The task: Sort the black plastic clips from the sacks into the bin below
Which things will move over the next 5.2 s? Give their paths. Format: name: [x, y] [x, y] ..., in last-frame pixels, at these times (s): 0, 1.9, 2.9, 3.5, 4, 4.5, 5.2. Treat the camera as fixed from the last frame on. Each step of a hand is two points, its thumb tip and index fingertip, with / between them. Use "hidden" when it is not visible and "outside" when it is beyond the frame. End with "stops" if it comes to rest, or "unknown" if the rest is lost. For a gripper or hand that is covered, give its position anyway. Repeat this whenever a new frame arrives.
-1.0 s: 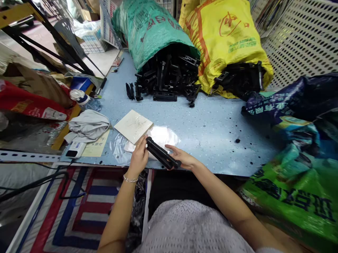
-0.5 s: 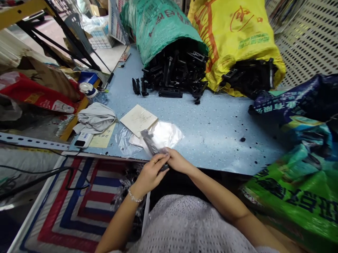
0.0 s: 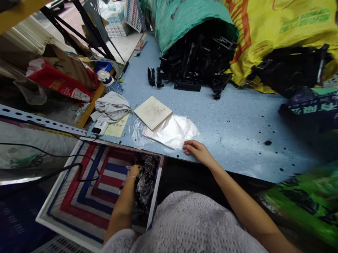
black plastic clip: hidden hidden hidden [233, 125] [225, 126] [217, 128] [245, 128]
black plastic clip: hidden hidden hidden [217, 101] [217, 101] [216, 99] [221, 127]
left hand: [146, 167]/[144, 165] [181, 78]/[177, 80] [211, 114]/[210, 98] [228, 130]/[223, 127] [218, 124]/[217, 123] [215, 139]/[213, 127] [215, 118]/[217, 123]
right hand: [186, 146]/[184, 144] [215, 65]/[217, 53] [232, 105]/[229, 108] [236, 128]/[228, 127] [218, 149]/[214, 151] [214, 114]/[213, 117] [216, 111]/[215, 119]

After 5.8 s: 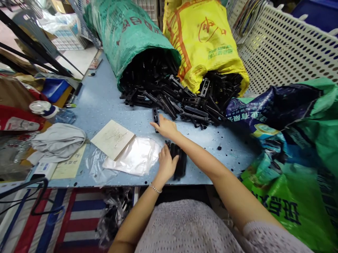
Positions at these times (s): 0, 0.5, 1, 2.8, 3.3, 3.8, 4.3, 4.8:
black plastic clip: [156, 118] [157, 148] [156, 149] hidden hidden [176, 158] stops
black plastic clip: hidden hidden hidden [158, 148] [171, 147] [179, 178] [164, 163] hidden
black plastic clip: hidden hidden hidden hidden hidden hidden [191, 121] [162, 154]
left hand: [175, 153]/[167, 143] [159, 140]/[159, 139] [161, 141]/[159, 138] [156, 139]/[162, 140] [173, 170]/[184, 168] [165, 173]/[163, 161] [168, 158]/[160, 144] [167, 149]/[165, 143]
right hand: [154, 123]/[160, 121] [162, 131]/[164, 139] [162, 147]/[165, 150] [166, 170]/[172, 170] [177, 128]/[180, 140] [158, 160]/[165, 168] [188, 122]/[188, 114] [174, 136]/[172, 136]

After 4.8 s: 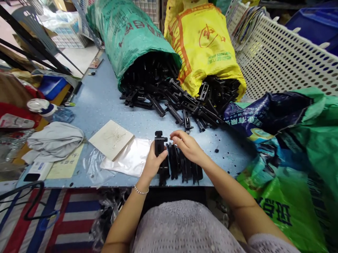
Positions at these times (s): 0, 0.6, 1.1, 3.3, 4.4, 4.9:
black plastic clip: hidden hidden hidden [164, 160] [142, 165] [112, 225]
black plastic clip: [161, 156] [154, 158] [163, 171] hidden hidden hidden
small clear plastic bag: hidden hidden hidden hidden [134, 163] [116, 219]
left hand: [167, 151]/[164, 145] [149, 148]/[157, 152] [163, 161]/[171, 168] [122, 204]/[122, 206] [127, 169]/[130, 154] [107, 242]/[113, 213]
right hand: [174, 139]/[172, 139] [162, 176]/[166, 180] [182, 161]/[171, 155] [170, 156]/[165, 153] [145, 172]/[148, 151] [160, 175]/[150, 164]

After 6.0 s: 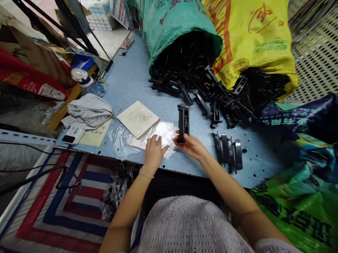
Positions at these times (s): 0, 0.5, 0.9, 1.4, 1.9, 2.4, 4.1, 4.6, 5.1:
black plastic clip: [236, 155] [236, 155] [236, 155] [236, 155] [236, 155] [236, 155] [241, 155] [199, 135] [180, 127]
black plastic clip: [222, 150] [222, 150] [222, 150] [222, 150] [219, 149] [190, 131] hidden hidden hidden
black plastic clip: [183, 124] [170, 128] [168, 143] [158, 177] hidden hidden hidden hidden hidden
small clear plastic bag: [161, 138] [161, 141] [163, 141] [146, 163] hidden hidden hidden hidden hidden
left hand: [162, 145]/[161, 143] [157, 139]/[158, 138] [153, 141]/[157, 128] [150, 184]/[153, 166] [125, 193]/[121, 194] [165, 141]/[165, 143] [137, 188]/[129, 193] [168, 140]/[165, 142] [161, 139]/[155, 138]
right hand: [184, 135]/[178, 133] [170, 137]/[166, 137] [172, 154]/[171, 147] [164, 189]/[151, 166] [224, 143]/[212, 140] [189, 141]/[186, 139] [241, 149]/[230, 142] [199, 145]/[196, 144] [176, 131]/[172, 133]

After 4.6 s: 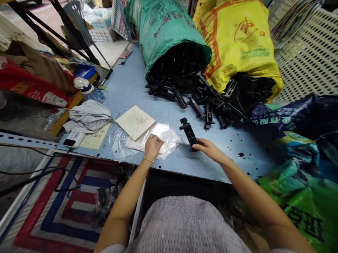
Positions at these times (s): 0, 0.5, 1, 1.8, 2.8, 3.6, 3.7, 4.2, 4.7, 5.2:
black plastic clip: [189, 134] [171, 126] [165, 133] [163, 139] hidden hidden hidden hidden hidden hidden
black plastic clip: hidden hidden hidden hidden [212, 118] [186, 144] [183, 142] [179, 138] [181, 149] hidden
small clear plastic bag: [164, 141] [159, 141] [156, 142] [160, 135] hidden hidden hidden hidden hidden hidden
left hand: [164, 141]/[161, 143] [157, 140]/[151, 139] [151, 139]/[153, 133] [161, 158]/[168, 141] unknown
right hand: [192, 145]/[191, 144] [170, 131]/[167, 134] [169, 143]/[162, 142] [164, 153]/[158, 147] [209, 123]/[212, 118] [194, 135]/[191, 142] [196, 145]/[191, 145] [189, 150]/[188, 149] [188, 148]/[190, 155] [195, 138]/[193, 143]

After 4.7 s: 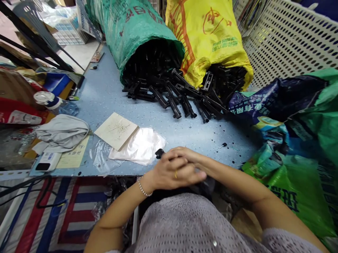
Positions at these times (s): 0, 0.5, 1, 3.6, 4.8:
black plastic clip: [174, 106] [174, 106] [159, 124] [188, 147] [188, 147]
black plastic clip: hidden hidden hidden [172, 133] [179, 150]
left hand: [185, 178]/[189, 166] [168, 137]/[169, 136] [161, 128]/[155, 123] [162, 136]/[176, 133] [168, 128]/[170, 124]
right hand: [168, 151]/[172, 157] [175, 139]/[175, 144] [168, 132]/[168, 129] [179, 130]/[179, 137] [174, 121]/[175, 128]

